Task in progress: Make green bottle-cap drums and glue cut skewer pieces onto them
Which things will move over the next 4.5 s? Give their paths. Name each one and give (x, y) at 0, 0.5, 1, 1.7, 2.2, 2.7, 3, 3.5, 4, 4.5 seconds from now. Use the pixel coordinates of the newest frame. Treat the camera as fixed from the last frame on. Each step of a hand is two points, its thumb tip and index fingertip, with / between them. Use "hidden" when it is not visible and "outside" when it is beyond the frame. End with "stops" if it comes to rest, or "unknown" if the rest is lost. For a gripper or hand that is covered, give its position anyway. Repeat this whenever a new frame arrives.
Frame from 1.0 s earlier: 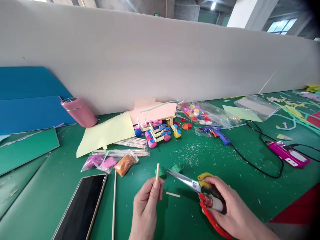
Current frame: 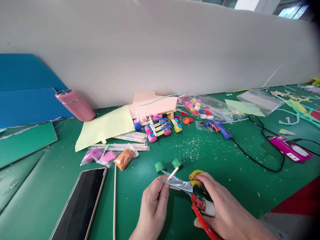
scissors with red and yellow handles: (197, 194) (200, 198) (202, 207) (201, 205) (199, 199) (201, 197) (202, 197) (201, 197) (200, 197) (198, 197)
wooden skewer piece: (171, 175) (176, 179) (176, 180) (176, 179) (174, 177) (174, 176) (174, 174) (173, 173) stops
left hand: (168, 184)/(174, 192) (172, 187)/(178, 198) (173, 190)/(177, 202) (172, 188)/(175, 195) (170, 185)/(174, 192) (171, 183)/(172, 190) (171, 182)/(172, 188) (171, 180)/(170, 188) (170, 180)/(168, 186) (170, 181)/(167, 188)
right hand: (201, 216)/(194, 179) (202, 206)/(199, 194) (204, 230)/(201, 202) (207, 220)/(200, 204) (201, 209)/(200, 200) (204, 206)/(201, 197) (204, 207)/(202, 199) (204, 207)/(201, 200) (201, 206)/(200, 200) (197, 204)/(199, 198)

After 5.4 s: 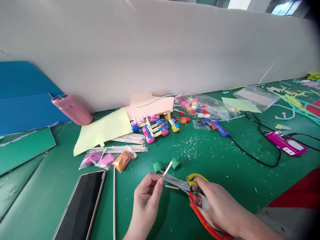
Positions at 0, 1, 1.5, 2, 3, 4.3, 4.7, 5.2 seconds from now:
scissors with red and yellow handles: (194, 193) (195, 192) (195, 193) (196, 194) (195, 192) (197, 190) (196, 187) (196, 187)
wooden skewer piece: (166, 171) (166, 172) (166, 174) (169, 174) (175, 166) (174, 170) (171, 167) (171, 166)
left hand: (164, 179)/(163, 187) (162, 178)/(162, 184) (162, 180)/(163, 186) (166, 182)/(165, 189) (169, 178)/(173, 183) (168, 177)/(169, 183) (167, 173)/(168, 181) (167, 174)/(167, 182)
right hand: (194, 201)/(196, 197) (194, 200)/(195, 193) (194, 202)/(196, 195) (194, 204)/(195, 194) (195, 201)/(195, 196) (198, 199)/(197, 192) (195, 196)/(195, 188) (194, 194)/(196, 190)

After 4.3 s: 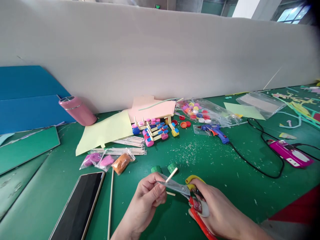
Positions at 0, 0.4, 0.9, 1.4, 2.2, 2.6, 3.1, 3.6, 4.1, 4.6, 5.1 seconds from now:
scissors with red and yellow handles: (194, 199) (192, 195) (192, 195) (195, 200) (193, 198) (193, 201) (194, 200) (194, 199) (195, 200) (207, 186) (218, 175)
wooden skewer piece: (170, 177) (169, 173) (169, 172) (170, 176) (168, 173) (170, 176) (170, 177) (171, 175) (171, 180) (143, 169) (161, 179)
left hand: (164, 183)/(165, 190) (164, 179)/(164, 187) (163, 179)/(164, 188) (165, 183)/(166, 190) (164, 180)/(164, 190) (165, 181)/(165, 190) (164, 184)/(167, 189) (167, 182)/(166, 193) (165, 185)/(167, 192) (145, 180)/(151, 188) unknown
right hand: (194, 207)/(193, 200) (191, 204)/(191, 196) (190, 203)/(192, 198) (193, 209)/(196, 203) (190, 211)/(193, 201) (191, 211)/(195, 207) (191, 217)/(194, 203) (191, 208)/(194, 202) (193, 217)/(195, 203) unknown

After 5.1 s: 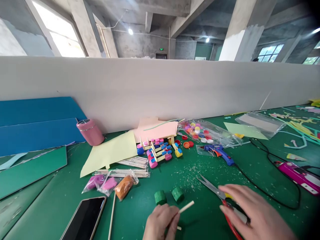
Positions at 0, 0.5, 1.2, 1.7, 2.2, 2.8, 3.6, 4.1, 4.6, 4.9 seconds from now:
scissors with red and yellow handles: (228, 201) (231, 205) (231, 205) (231, 205) (231, 205) (231, 205) (237, 208) (209, 219) (209, 231) (209, 231)
wooden skewer piece: (167, 205) (182, 216) (182, 216) (186, 225) (166, 203) (165, 199) (164, 198) (161, 201) (161, 205) (163, 207)
short wooden skewer piece: hidden hidden hidden hidden (180, 196) (170, 200) (170, 198) (169, 199) (171, 204) (173, 206)
right hand: (224, 210)/(220, 193) (186, 214)/(192, 227) (184, 214)/(189, 229) (189, 223)/outside (179, 198)/(172, 207) (173, 207)/(164, 198) (251, 223)/(240, 201) (209, 234)/(204, 209) outside/(203, 213) outside/(203, 220)

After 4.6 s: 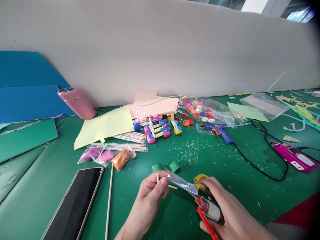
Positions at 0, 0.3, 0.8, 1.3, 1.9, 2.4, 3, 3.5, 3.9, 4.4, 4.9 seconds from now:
scissors with red and yellow handles: (202, 198) (203, 199) (202, 203) (201, 207) (198, 203) (200, 207) (202, 210) (206, 195) (206, 198) (203, 203) (204, 205)
wooden skewer piece: (158, 178) (160, 179) (160, 180) (160, 183) (162, 183) (159, 181) (161, 183) (161, 178) (162, 175) (168, 179) (170, 181)
short wooden skewer piece: (168, 177) (170, 178) (171, 179) (171, 181) (173, 183) (170, 181) (172, 183) (169, 185) hidden hidden hidden
left hand: (166, 178)/(171, 181) (167, 179)/(173, 184) (169, 180)/(173, 191) (170, 182)/(171, 196) (170, 181)/(176, 190) (168, 180)/(173, 188) (170, 182)/(175, 193) (167, 184)/(172, 187) (166, 178)/(171, 173) (170, 182)/(177, 186) (173, 186)/(176, 195)
right hand: (206, 217)/(197, 183) (206, 218)/(197, 189) (203, 218)/(197, 199) (199, 223)/(200, 210) (194, 216)/(200, 212) (200, 223)/(200, 213) (201, 227)/(198, 214) (199, 204)/(206, 206) (199, 209)/(204, 204) (202, 220)/(202, 206) (203, 221)/(204, 208)

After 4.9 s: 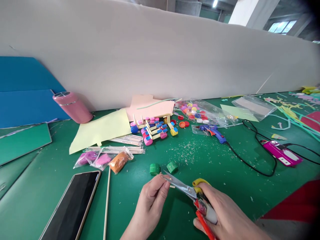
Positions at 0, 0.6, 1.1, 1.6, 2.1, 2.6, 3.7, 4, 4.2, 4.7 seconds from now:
scissors with red and yellow handles: (200, 201) (201, 207) (202, 203) (203, 204) (200, 201) (201, 195) (203, 203) (214, 182) (217, 179) (219, 186)
wooden skewer piece: (167, 180) (169, 186) (170, 184) (171, 186) (168, 179) (169, 181) (170, 185) (150, 166) (140, 164) (143, 163)
short wooden skewer piece: (172, 187) (172, 187) (172, 187) (172, 187) (172, 187) (172, 187) (172, 187) (172, 187) (172, 187) (168, 195)
left hand: (170, 184)/(174, 193) (170, 187)/(171, 205) (170, 185)/(177, 193) (172, 186)/(175, 199) (168, 180)/(173, 186) (169, 180)/(174, 188) (173, 186)/(174, 199) (153, 167)/(158, 170) (143, 165)/(146, 165) (145, 168)/(148, 166)
right hand: (200, 218)/(200, 205) (198, 223)/(198, 207) (202, 218)/(202, 208) (202, 222)/(205, 210) (198, 213)/(200, 200) (195, 203)/(200, 192) (199, 215)/(205, 208) (208, 187)/(210, 178) (217, 186)/(218, 176) (176, 190)/(170, 189)

